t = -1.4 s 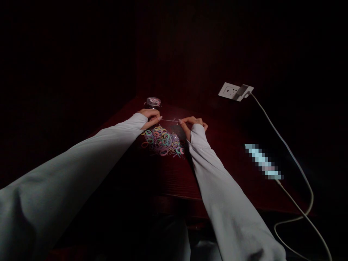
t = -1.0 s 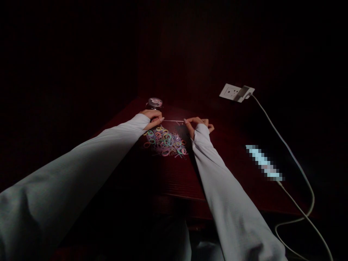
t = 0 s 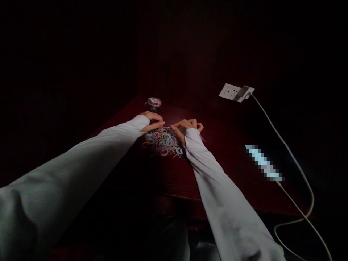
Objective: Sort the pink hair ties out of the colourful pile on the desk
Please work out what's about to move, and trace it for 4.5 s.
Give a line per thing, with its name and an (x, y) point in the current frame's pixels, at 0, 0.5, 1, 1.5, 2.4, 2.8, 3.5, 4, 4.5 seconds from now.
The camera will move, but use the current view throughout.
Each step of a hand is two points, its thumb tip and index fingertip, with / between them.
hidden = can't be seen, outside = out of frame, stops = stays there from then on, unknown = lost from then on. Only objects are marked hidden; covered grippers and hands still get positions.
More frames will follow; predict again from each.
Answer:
right hand: (170, 124)/(170, 128) (167, 128)/(167, 132) (170, 130)/(171, 128) (170, 143)/(167, 136) (163, 135)/(163, 126) (174, 150)/(170, 136) (171, 141)/(171, 140) (166, 134)/(169, 133) (168, 133)/(169, 134)

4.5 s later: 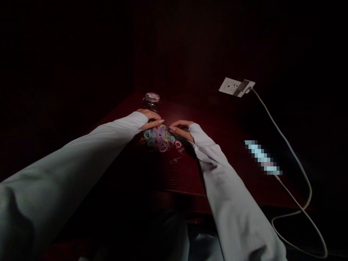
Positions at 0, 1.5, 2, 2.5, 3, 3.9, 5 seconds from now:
left hand: (162, 120)/(157, 127) (161, 137)/(164, 129) (162, 134)/(163, 129) (173, 134)/(164, 129) (168, 125)/(166, 129) (169, 128)/(161, 130) (167, 119)/(156, 125)
right hand: (167, 128)/(167, 130) (179, 134)/(176, 132) (178, 136)/(176, 135) (172, 126)/(171, 124) (174, 125)/(171, 126) (175, 119)/(176, 125) (182, 120)/(184, 126)

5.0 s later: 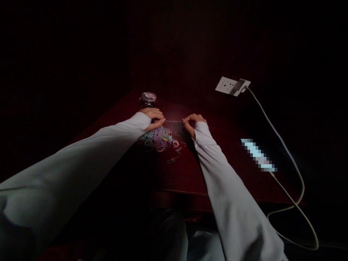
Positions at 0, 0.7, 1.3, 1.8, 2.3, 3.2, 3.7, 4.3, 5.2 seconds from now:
pink hair tie: (174, 121) (195, 127) hidden hidden hidden hidden hidden hidden hidden
left hand: (165, 119)/(154, 125) (163, 123)/(157, 128) (163, 124)/(159, 127) (163, 124)/(163, 124) (161, 127)/(164, 122) (159, 114)/(159, 123) (159, 115)/(160, 124) (160, 116)/(160, 126) (160, 122)/(160, 125)
right hand: (180, 120)/(182, 125) (193, 125)/(195, 128) (205, 115)/(202, 125) (191, 119)/(188, 117) unknown

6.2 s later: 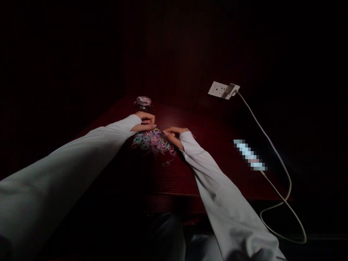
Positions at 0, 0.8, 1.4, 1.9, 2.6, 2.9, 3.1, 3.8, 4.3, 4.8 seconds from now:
pink hair tie: hidden hidden hidden (162, 127) (160, 129) (160, 131) (162, 131) (162, 130) (188, 125) (188, 132)
left hand: (156, 127)/(148, 129) (158, 132)/(153, 135) (159, 130)/(152, 133) (164, 126)/(155, 132) (164, 129)/(156, 134) (164, 130)/(157, 135) (163, 131)/(157, 135) (162, 133)/(160, 134) stops
right hand: (161, 131)/(160, 135) (164, 127)/(162, 133) (163, 127)/(162, 134) (160, 128)/(160, 129) (158, 132)/(158, 131) (156, 131)/(159, 133) (158, 132)/(160, 132) (161, 130)/(161, 129) (189, 127)/(188, 127) (189, 133)/(188, 130)

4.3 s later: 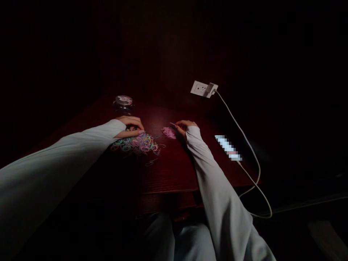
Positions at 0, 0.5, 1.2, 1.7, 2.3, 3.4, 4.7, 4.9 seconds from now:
left hand: (143, 131)/(142, 134) (143, 131)/(143, 134) (143, 131)/(142, 134) (142, 129)/(141, 132) (137, 122)/(131, 128) (136, 125)/(132, 129) (137, 128)/(132, 131) (139, 128)/(132, 132)
right hand: (174, 126)/(173, 125) (174, 131)/(173, 128) (177, 128)/(173, 129) (183, 123)/(178, 123) (178, 125)/(178, 125) (172, 129)/(171, 127) (167, 125)/(167, 120) (176, 119)/(171, 118)

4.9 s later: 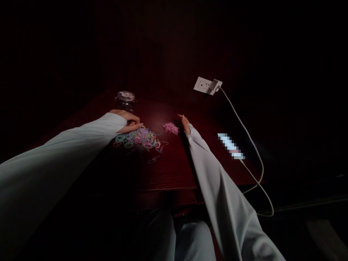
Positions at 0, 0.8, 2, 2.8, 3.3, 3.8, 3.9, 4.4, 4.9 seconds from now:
left hand: (141, 125)/(135, 129) (141, 126)/(136, 129) (136, 118)/(136, 118) (139, 112)/(140, 125) (144, 138)/(149, 124) (144, 133)/(148, 123) (144, 133)/(147, 123) (144, 131)/(146, 126) (144, 126)/(146, 126)
right hand: (178, 116)/(173, 115) (159, 124)/(158, 121) (162, 129)/(160, 128) (148, 124)/(148, 128) (145, 138)/(142, 133) (144, 129)/(141, 123) (144, 129)/(141, 123) (144, 125)/(139, 127) (149, 120)/(143, 125)

